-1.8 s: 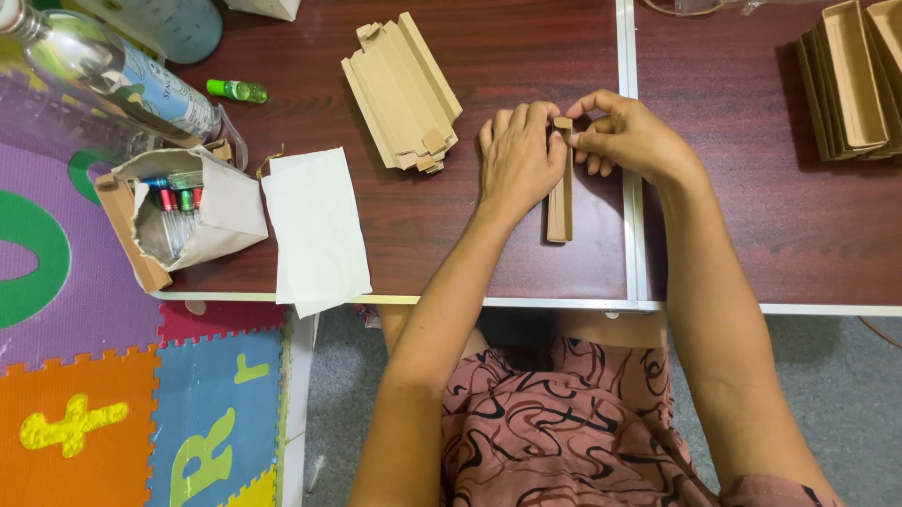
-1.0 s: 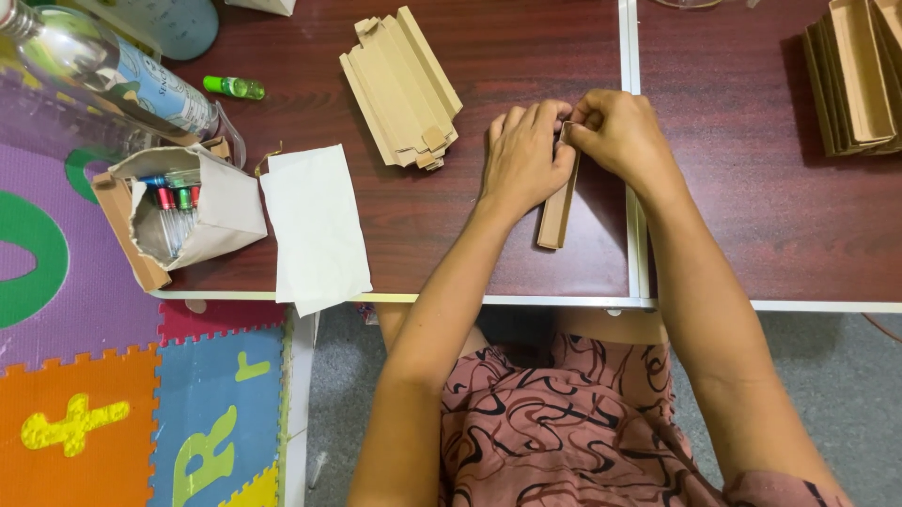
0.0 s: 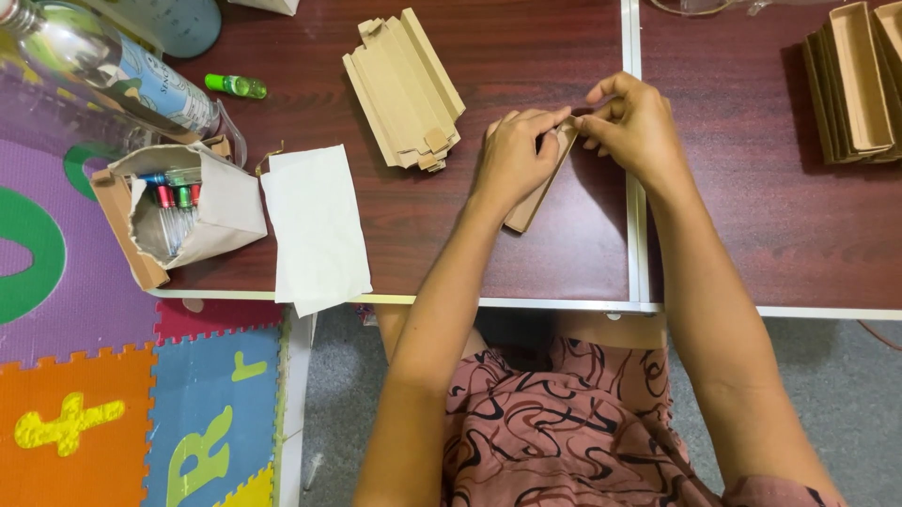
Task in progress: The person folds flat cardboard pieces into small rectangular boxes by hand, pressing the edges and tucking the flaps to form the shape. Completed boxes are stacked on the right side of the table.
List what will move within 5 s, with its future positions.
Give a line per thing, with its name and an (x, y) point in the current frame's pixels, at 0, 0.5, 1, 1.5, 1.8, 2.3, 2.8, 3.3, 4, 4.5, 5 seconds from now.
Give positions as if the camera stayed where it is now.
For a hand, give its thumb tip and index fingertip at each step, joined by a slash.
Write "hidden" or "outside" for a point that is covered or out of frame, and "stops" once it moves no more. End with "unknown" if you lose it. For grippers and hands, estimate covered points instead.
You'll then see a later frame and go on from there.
narrow folded cardboard box: (545, 177) (548, 180) (567, 173) (595, 152) (576, 124) (571, 125) (560, 124) (553, 94) (578, 122) (587, 122) outside
left hand: (549, 134)/(571, 110) (563, 138)/(574, 110) (554, 130)/(566, 105) (557, 141)/(559, 135) (563, 143)/(565, 135) (555, 137)/(560, 129) (544, 138)/(557, 129) (556, 140)/(564, 125) (544, 142)/(547, 133) (538, 139)/(545, 134) (550, 120)/(541, 71)
right hand: (576, 122)/(587, 107) (587, 125)/(583, 129) (584, 126)/(580, 98) (573, 132)/(570, 100) (575, 131)/(581, 126) (587, 142)/(584, 123) (601, 149)/(593, 127) (583, 156)/(584, 150) (603, 128)/(611, 114) (622, 135)/(619, 125) outside

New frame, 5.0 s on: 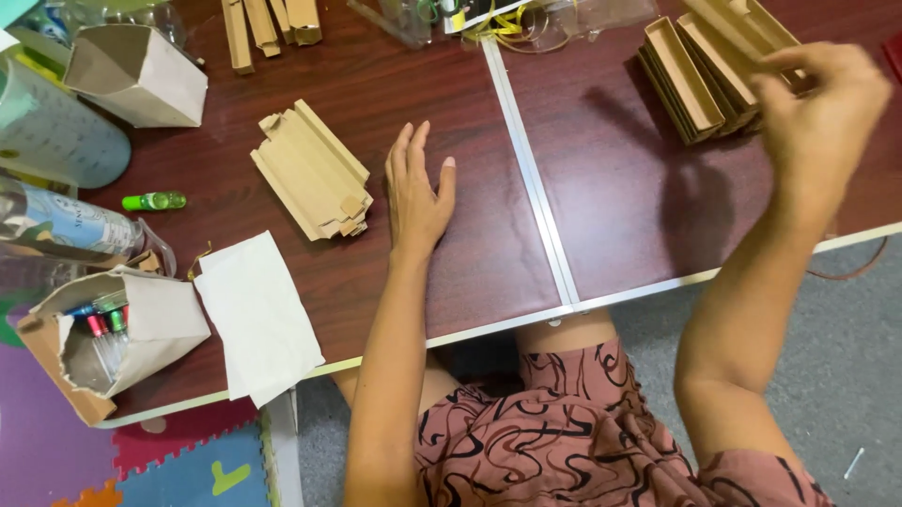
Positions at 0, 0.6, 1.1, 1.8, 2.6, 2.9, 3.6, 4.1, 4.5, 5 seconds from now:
narrow folded cardboard box: (751, 28) (791, 34) (780, 32) hidden hidden hidden hidden hidden hidden hidden
cardboard box blank with end tabs: (311, 168) (311, 168) (311, 168) (311, 168) (310, 149) (347, 93) (474, 166) (483, 169) (485, 166) (483, 159)
left hand: (447, 163)/(426, 124) (448, 164)/(433, 129) (449, 166)/(436, 132) (436, 155)/(438, 143) (434, 159)/(438, 162) (420, 161)/(422, 157) (426, 174)/(408, 134) (430, 176)/(410, 128) (420, 171)/(406, 130) (416, 175)/(424, 141)
right hand: (757, 80)/(765, 54) (830, 88)/(829, 66) (806, 65)/(817, 57) (411, 158)/(417, 156) (346, 136)/(366, 158) (398, 78)/(393, 85) (531, 119)/(532, 118) (542, 161)/(540, 147) (542, 161)/(532, 126) (555, 151)/(546, 125)

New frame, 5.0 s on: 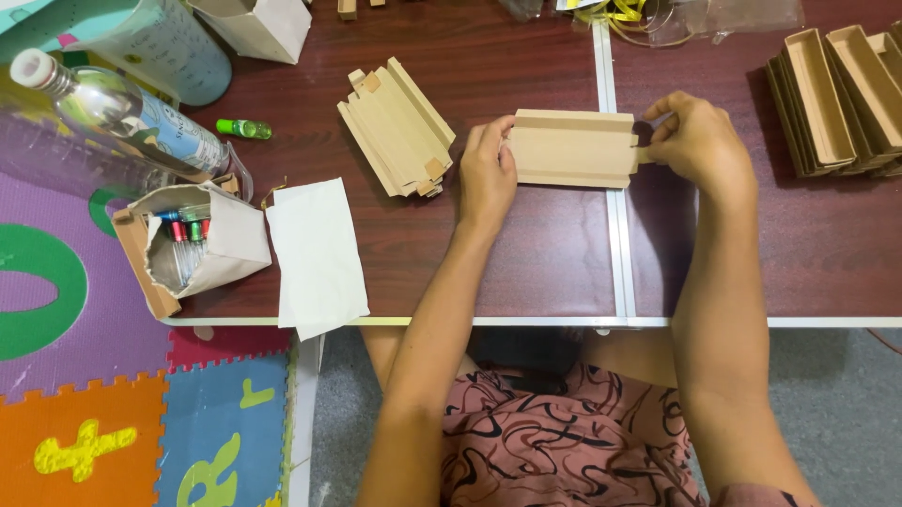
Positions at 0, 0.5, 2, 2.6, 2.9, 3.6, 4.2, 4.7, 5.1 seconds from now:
left hand: (497, 152)/(514, 118) (525, 155)/(526, 156) (550, 173)/(548, 152) (537, 163)/(533, 147) (536, 161)/(528, 123) (536, 169)/(530, 139) (543, 174)/(532, 163) (532, 148)/(518, 117) (532, 151)/(528, 128)
right hand: (649, 154)/(646, 124) (615, 160)/(603, 153) (586, 167)/(587, 156) (590, 160)/(596, 150) (594, 154)/(603, 137) (590, 168)/(598, 138) (593, 165)/(603, 152) (582, 145)/(610, 100) (586, 147)/(621, 92)

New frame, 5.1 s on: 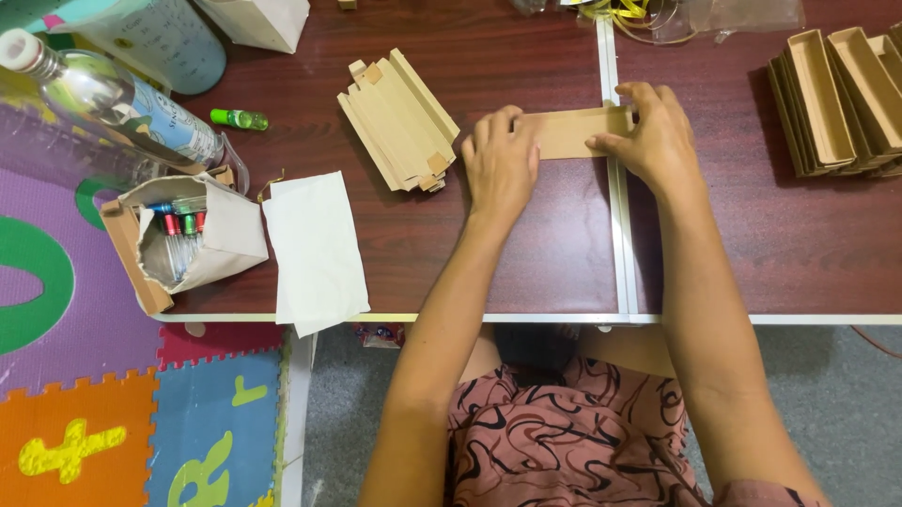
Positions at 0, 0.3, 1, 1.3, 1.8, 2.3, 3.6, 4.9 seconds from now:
left hand: (533, 147)/(531, 123) (547, 160)/(558, 141) (563, 162)/(559, 126) (552, 150)/(541, 116) (532, 148)/(515, 92) (539, 155)/(545, 139) (545, 158)/(546, 131) (554, 160)/(550, 125)
right hand: (588, 143)/(624, 88) (567, 148)/(570, 140) (578, 146)/(587, 132) (594, 137)/(627, 91) (601, 149)/(626, 120) (594, 152)/(593, 144) (590, 146)/(595, 92) (561, 146)/(556, 120)

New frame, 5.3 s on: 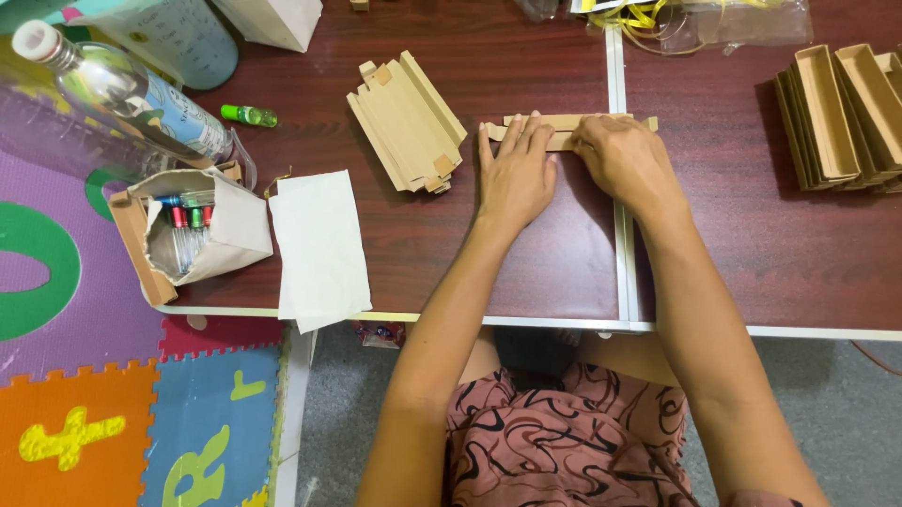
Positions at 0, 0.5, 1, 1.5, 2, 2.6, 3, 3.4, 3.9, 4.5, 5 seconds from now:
cardboard box blank with end tabs: (568, 134) (566, 145) (567, 152) (568, 149) (572, 154) (579, 190) (581, 194) (581, 199) (582, 202) (580, 210) (582, 212)
left hand: (554, 162)/(552, 130) (553, 153)/(550, 151) (557, 168)/(556, 161) (559, 161)/(555, 145) (572, 184)/(562, 169) (576, 185)/(555, 132) (576, 191)/(558, 137) (578, 193)/(559, 140) (578, 193)/(556, 134) (576, 200)/(567, 144) (575, 201)/(570, 145)
right hand: (577, 145)/(585, 140) (583, 152)/(586, 148) (587, 160)/(589, 145) (586, 135)/(590, 128) (590, 135)/(593, 128) (574, 157)/(575, 128) (582, 162)/(569, 129) (582, 149)/(572, 139) (581, 148)/(578, 132) (572, 150)/(578, 139) (574, 152)/(573, 145)

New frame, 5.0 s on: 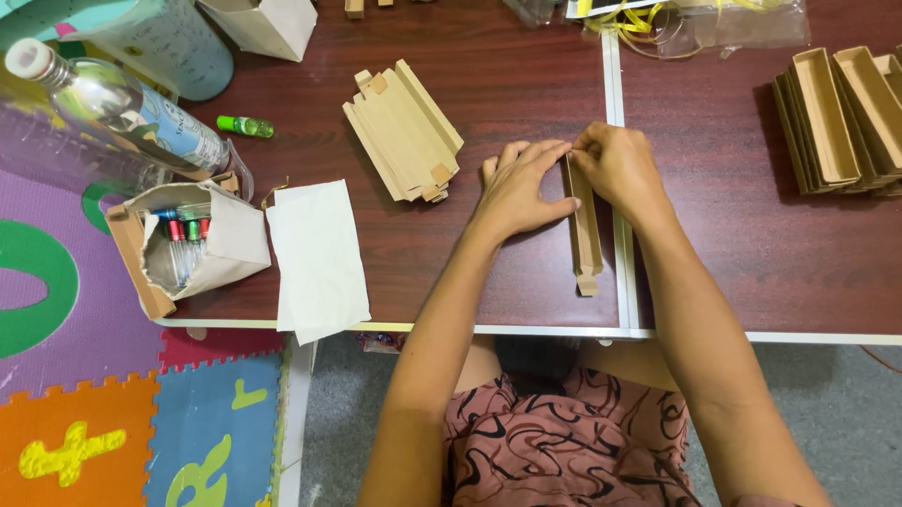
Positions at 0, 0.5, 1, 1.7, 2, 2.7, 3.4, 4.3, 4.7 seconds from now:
cardboard box blank with end tabs: (584, 218) (583, 220) (593, 185) (589, 143) (582, 157) (559, 178) (565, 200) (567, 206) (568, 212)
left hand: (577, 208)/(570, 151) (576, 208)/(572, 150) (575, 205)/(565, 140) (555, 194)/(560, 162) (562, 184)/(567, 167) (552, 175)/(555, 137) (560, 193)/(558, 143) (564, 195)/(559, 143) (564, 201)/(565, 149)
right hand: (574, 157)/(573, 150) (580, 162)/(573, 153) (568, 175)/(571, 138) (596, 134)/(608, 121) (583, 151)/(589, 137) (566, 170)/(579, 125) (574, 163)/(567, 147) (580, 160)/(577, 144) (571, 163)/(568, 153)

